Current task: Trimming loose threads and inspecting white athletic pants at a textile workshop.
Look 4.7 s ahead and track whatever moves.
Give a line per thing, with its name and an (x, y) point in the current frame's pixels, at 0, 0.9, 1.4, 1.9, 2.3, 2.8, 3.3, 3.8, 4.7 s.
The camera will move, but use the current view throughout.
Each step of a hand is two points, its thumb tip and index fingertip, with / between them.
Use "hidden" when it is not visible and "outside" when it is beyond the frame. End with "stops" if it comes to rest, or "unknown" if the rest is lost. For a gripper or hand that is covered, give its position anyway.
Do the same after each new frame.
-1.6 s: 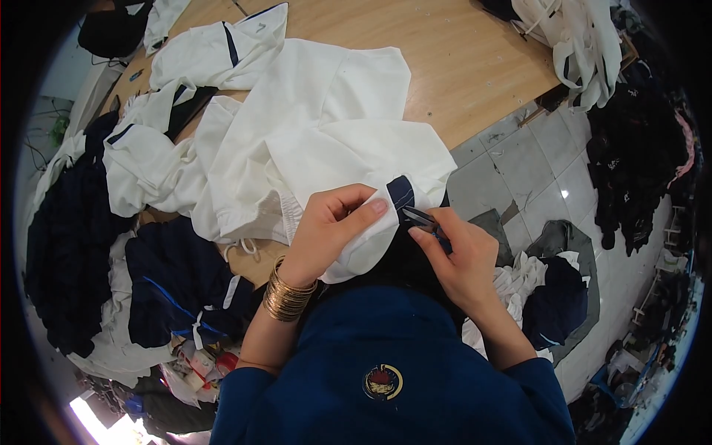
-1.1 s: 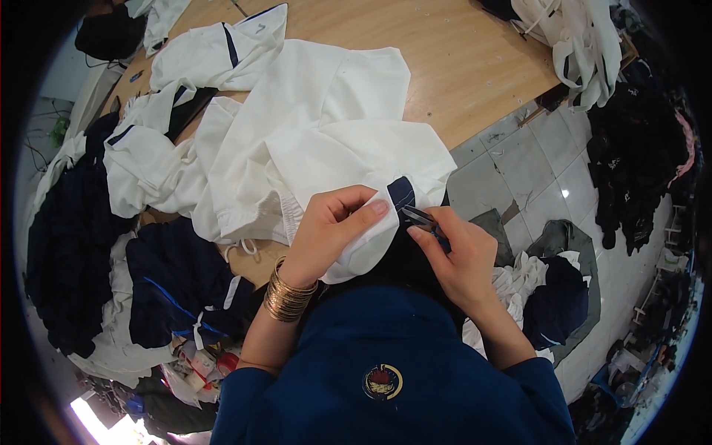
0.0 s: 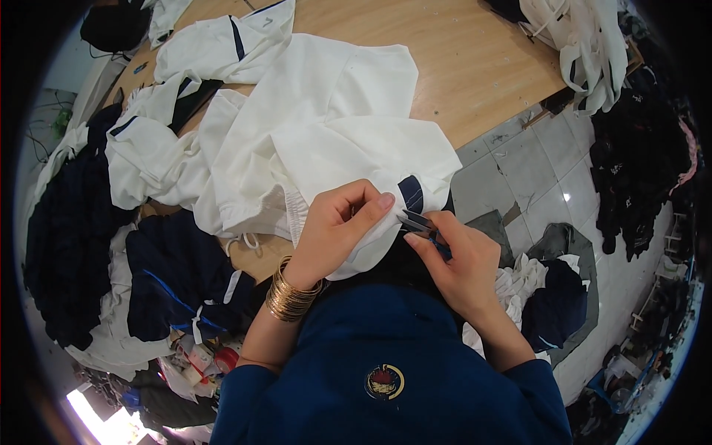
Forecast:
blue-handled thread snips: (426, 227) (429, 226) (430, 219) (435, 234) (526, 216) (433, 245) (436, 242) (466, 231) (431, 232)
left hand: (389, 198)/(382, 216) (393, 200)/(386, 214) (399, 214)/(394, 221) (401, 213)/(395, 217) (380, 200)/(376, 206) (399, 201)/(396, 209) (402, 203)/(395, 213) (401, 213)/(397, 219) (387, 195)/(389, 199)
right hand: (411, 237)/(427, 225) (411, 236)/(428, 223) (408, 223)/(427, 239) (436, 210)/(433, 242) (539, 191)/(514, 218) (419, 218)/(417, 206) (420, 226)/(425, 214) (439, 229)/(437, 230) (410, 249)/(428, 213)

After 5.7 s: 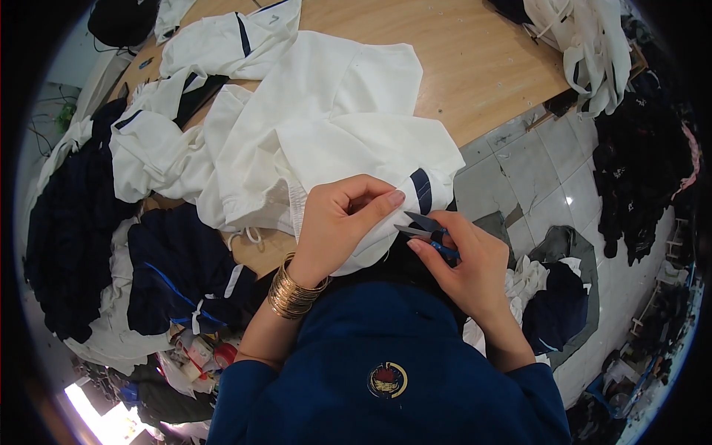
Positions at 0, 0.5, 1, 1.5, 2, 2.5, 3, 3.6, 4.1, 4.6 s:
blue-handled thread snips: (432, 234) (437, 230) (440, 228) (439, 228) (437, 228) (438, 241) (500, 211) (462, 229) (455, 230) (466, 228)
right hand: (416, 244)/(432, 218) (421, 238)/(439, 219) (424, 236)/(443, 218) (424, 235)/(442, 217) (414, 236)/(434, 224) (427, 213)/(435, 239) (473, 200)/(472, 203) (425, 212)/(432, 203) (432, 211)/(434, 200) (439, 234)/(435, 237)

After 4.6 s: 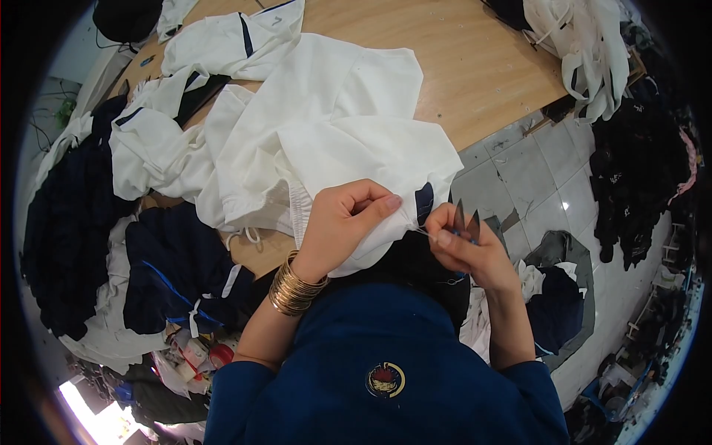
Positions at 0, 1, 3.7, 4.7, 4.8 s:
blue-handled thread snips: (465, 230) (506, 217) (418, 242) (422, 238) (451, 235)
left hand: (393, 201)/(391, 205) (387, 188)/(386, 192) (401, 193)/(398, 196) (398, 193)/(394, 199) (396, 192)/(392, 198)
right hand: (438, 236)/(434, 238) (489, 199)/(483, 204) (400, 246)/(406, 265) (401, 247)/(407, 260) (419, 235)/(427, 242)

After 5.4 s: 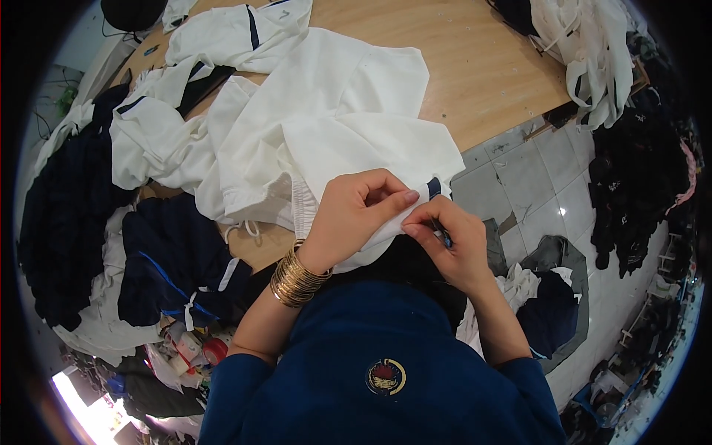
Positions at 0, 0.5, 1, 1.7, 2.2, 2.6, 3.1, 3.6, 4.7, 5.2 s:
blue-handled thread snips: (443, 234) (451, 220) (432, 244) (457, 247) (488, 226) (447, 246) (428, 253) (429, 251) (430, 250) (423, 239)
right hand: (411, 230)/(413, 216) (423, 219)/(428, 208) (406, 228)/(404, 214) (425, 256)/(428, 250) (466, 233)/(468, 230) (438, 235)/(426, 238) (416, 247)/(401, 251) (415, 246)/(406, 249) (417, 248)/(412, 251) (411, 245)/(411, 235)

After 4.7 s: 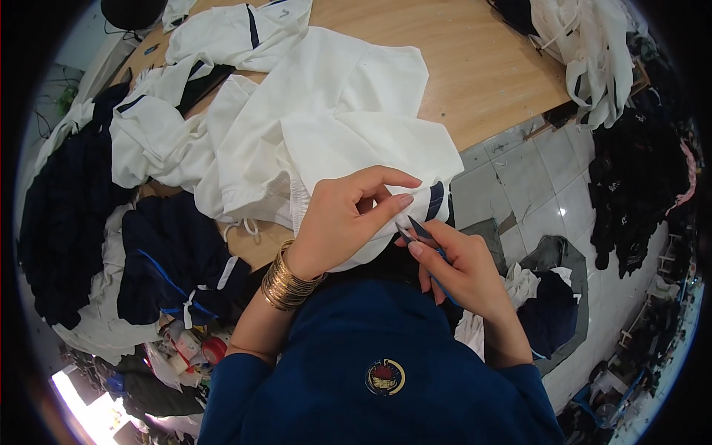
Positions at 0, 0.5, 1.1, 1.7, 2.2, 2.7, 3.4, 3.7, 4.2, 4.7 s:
blue-handled thread snips: (428, 248) (422, 237) (420, 246) (421, 245) (471, 221) (450, 217) (511, 194) (445, 225) (460, 203) (449, 270)
left hand: (404, 200)/(411, 182) (402, 193)/(407, 180) (401, 191)/(400, 171) (403, 192)/(402, 172) (392, 193)/(395, 174) (394, 188)/(399, 173) (384, 182)/(391, 169) (386, 182)/(390, 168) (387, 188)/(392, 174) (333, 177)/(338, 157)
right hand: (415, 247)/(411, 250) (409, 243)/(409, 234) (413, 236)/(400, 242) (413, 237)/(401, 244) (473, 213)/(457, 201) (409, 209)/(415, 206) (472, 189)/(479, 163) (408, 217)/(409, 204) (423, 213)/(427, 196) (431, 243)/(425, 224)

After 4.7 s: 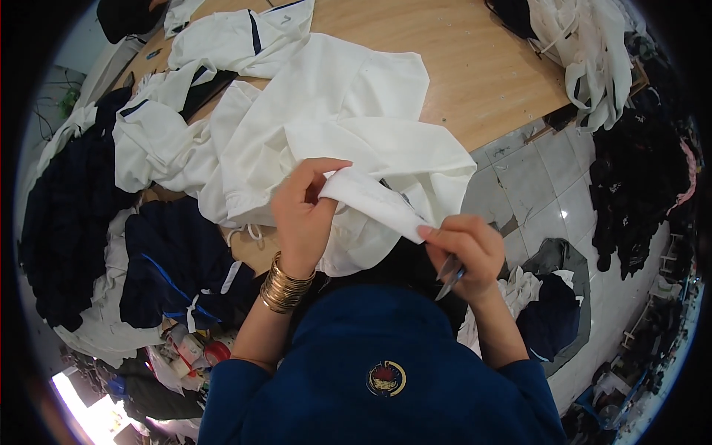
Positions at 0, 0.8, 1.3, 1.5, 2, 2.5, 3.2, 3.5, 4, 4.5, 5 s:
blue-handled thread snips: (452, 274) (425, 235) (454, 221) (424, 234) (420, 231) (437, 247) (432, 256) (438, 223) (430, 220) (428, 219) (445, 247)
left hand: (336, 182)/(342, 163) (372, 209)/(373, 163) (372, 205)/(361, 157) (377, 210)/(364, 159) (380, 207)/(356, 151) (379, 201)/(355, 148) (385, 202)/(358, 144) (388, 203)/(360, 144) (391, 205)/(363, 145) unknown
right hand: (434, 247)/(428, 229) (396, 224)/(401, 210) (421, 215)/(425, 202) (399, 217)/(402, 207) (410, 229)/(407, 212) (412, 251)/(407, 238) (421, 256)/(409, 243) (420, 234)/(432, 206) (420, 227)/(434, 206) (420, 226)/(432, 208) (409, 233)/(418, 214)

